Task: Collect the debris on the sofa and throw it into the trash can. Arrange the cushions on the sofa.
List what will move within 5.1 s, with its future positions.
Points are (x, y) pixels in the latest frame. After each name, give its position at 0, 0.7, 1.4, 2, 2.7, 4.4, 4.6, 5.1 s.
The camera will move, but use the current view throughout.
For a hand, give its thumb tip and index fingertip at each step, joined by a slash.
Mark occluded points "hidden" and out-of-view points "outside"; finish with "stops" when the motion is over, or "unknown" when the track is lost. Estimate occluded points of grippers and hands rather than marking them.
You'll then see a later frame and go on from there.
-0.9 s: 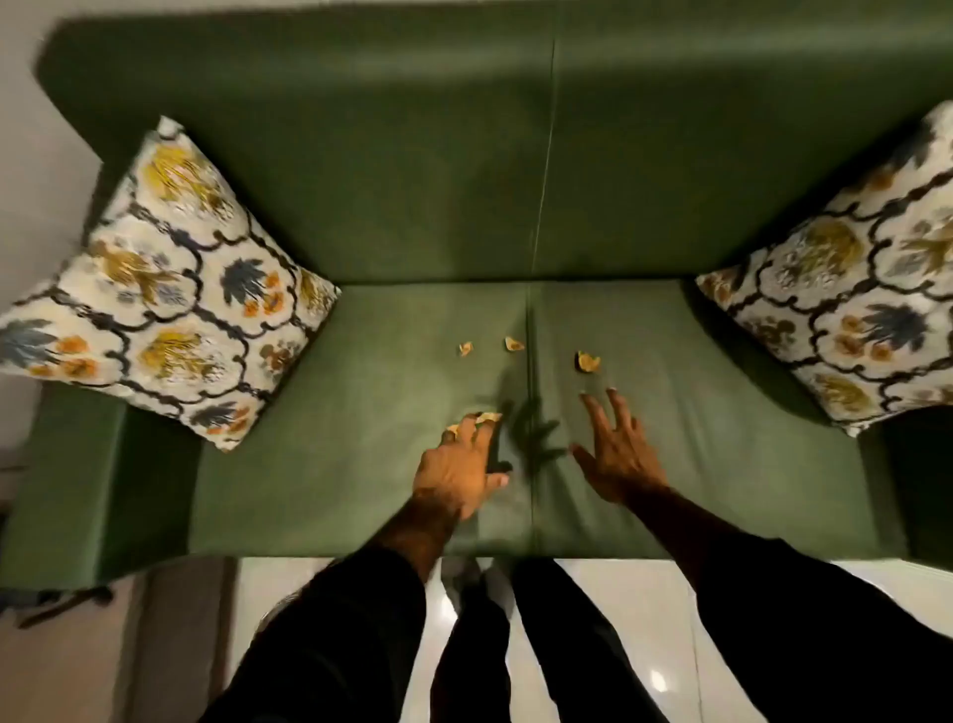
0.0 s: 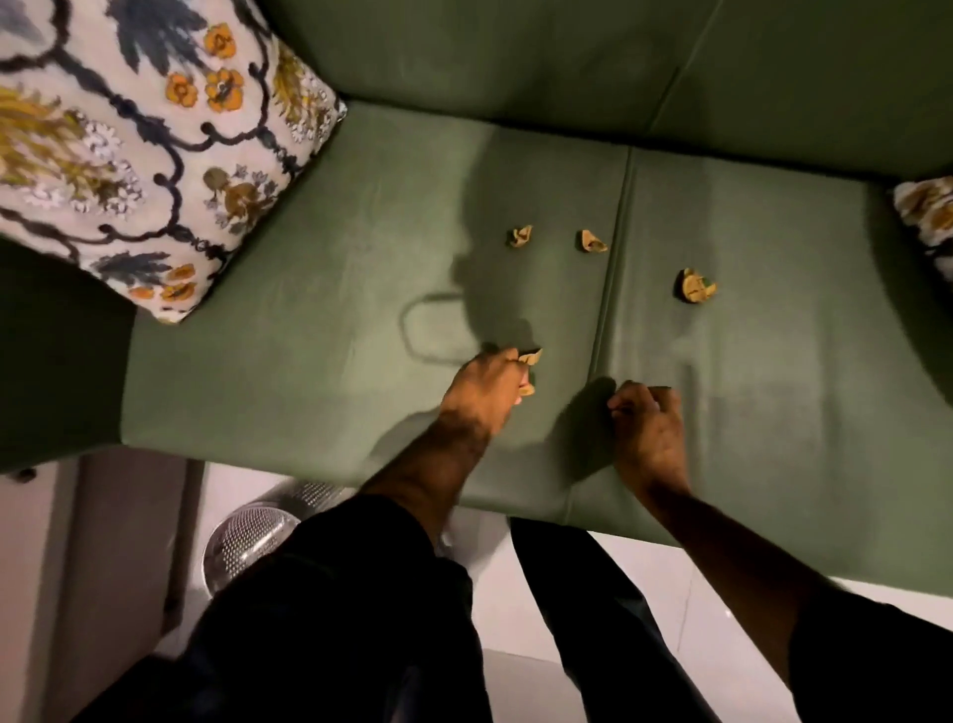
floral patterned cushion: (127, 127) (127, 127) (127, 127) (127, 127) (127, 127) (127, 127) (127, 127) (155, 67)
left hand: (515, 383)/(518, 380) (248, 578)/(251, 569) (236, 596)/(232, 582) (553, 254)/(522, 209) (582, 256)/(594, 200) (204, 606)/(203, 591) (110, 543)/(95, 528) outside
right hand: (625, 413)/(611, 406) (260, 583)/(251, 565) (343, 602)/(330, 600) (667, 311)/(667, 269) (657, 351)/(637, 343) (284, 603)/(291, 571) (318, 488)/(292, 476) (146, 105)/outside

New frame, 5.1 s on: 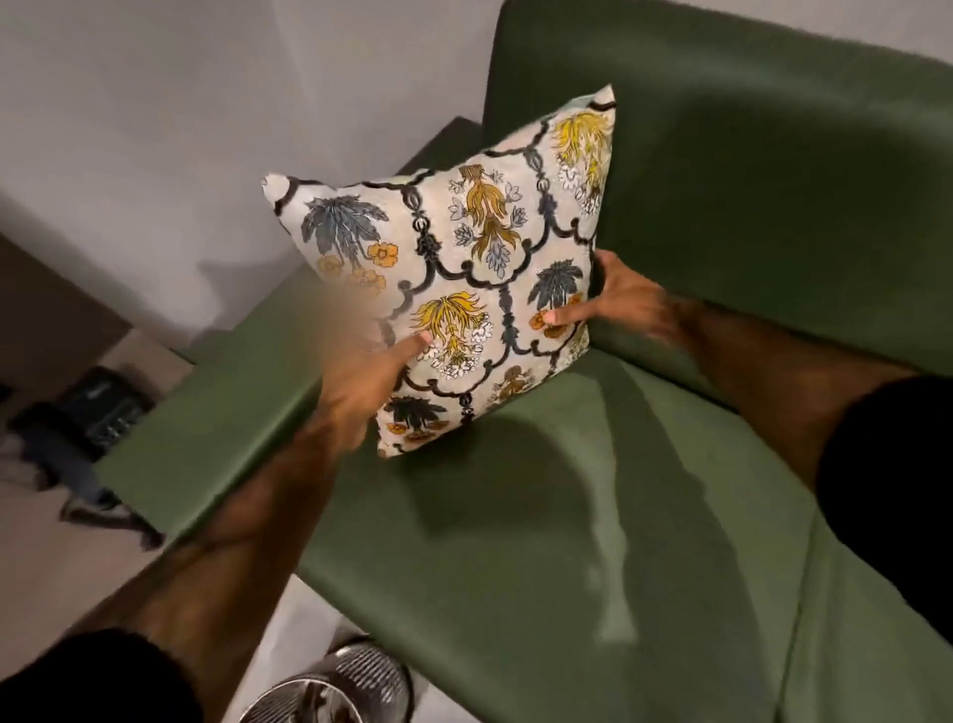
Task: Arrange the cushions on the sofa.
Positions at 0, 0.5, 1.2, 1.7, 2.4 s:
floral patterned cushion: (459, 276) (584, 332) (543, 330) stops
left hand: (430, 335)/(350, 295) (547, 345)/(513, 282) outside outside outside
right hand: (548, 324)/(572, 263) (696, 409)/(751, 372) outside outside outside

